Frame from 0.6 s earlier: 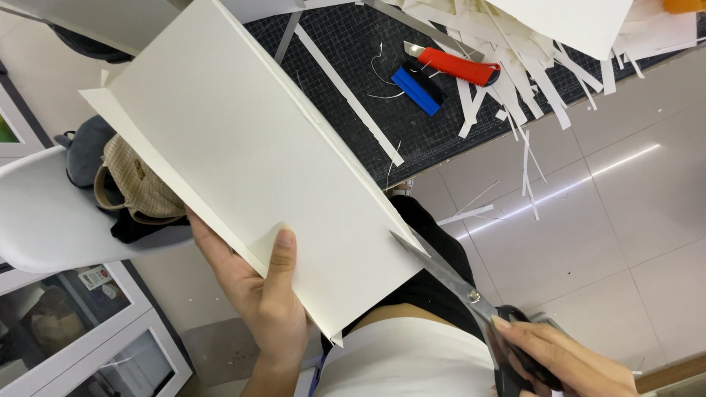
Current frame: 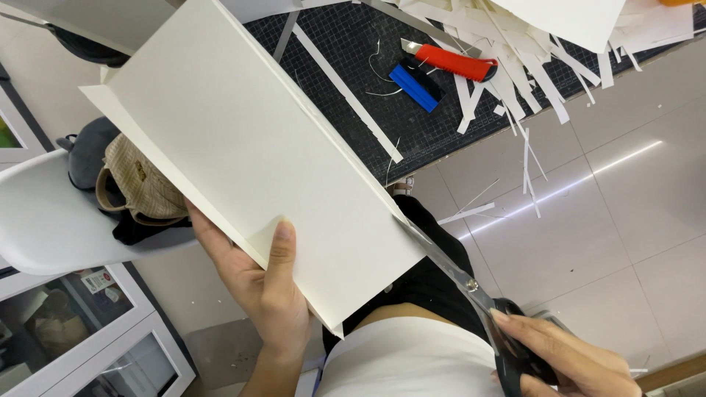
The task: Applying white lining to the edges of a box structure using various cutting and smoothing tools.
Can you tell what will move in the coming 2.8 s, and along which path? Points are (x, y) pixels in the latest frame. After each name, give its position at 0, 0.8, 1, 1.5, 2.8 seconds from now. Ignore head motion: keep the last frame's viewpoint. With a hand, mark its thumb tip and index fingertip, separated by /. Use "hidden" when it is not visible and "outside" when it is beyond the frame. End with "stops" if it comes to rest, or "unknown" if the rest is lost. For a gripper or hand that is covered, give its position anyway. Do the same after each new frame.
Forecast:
black-handled scissors: (474, 290) (456, 268) (449, 260) (447, 260) (431, 234)
right hand: (532, 352)/(495, 319) (482, 343)/(469, 282) (470, 332)/(463, 274) (466, 336)/(464, 279) (450, 305)/(446, 248)

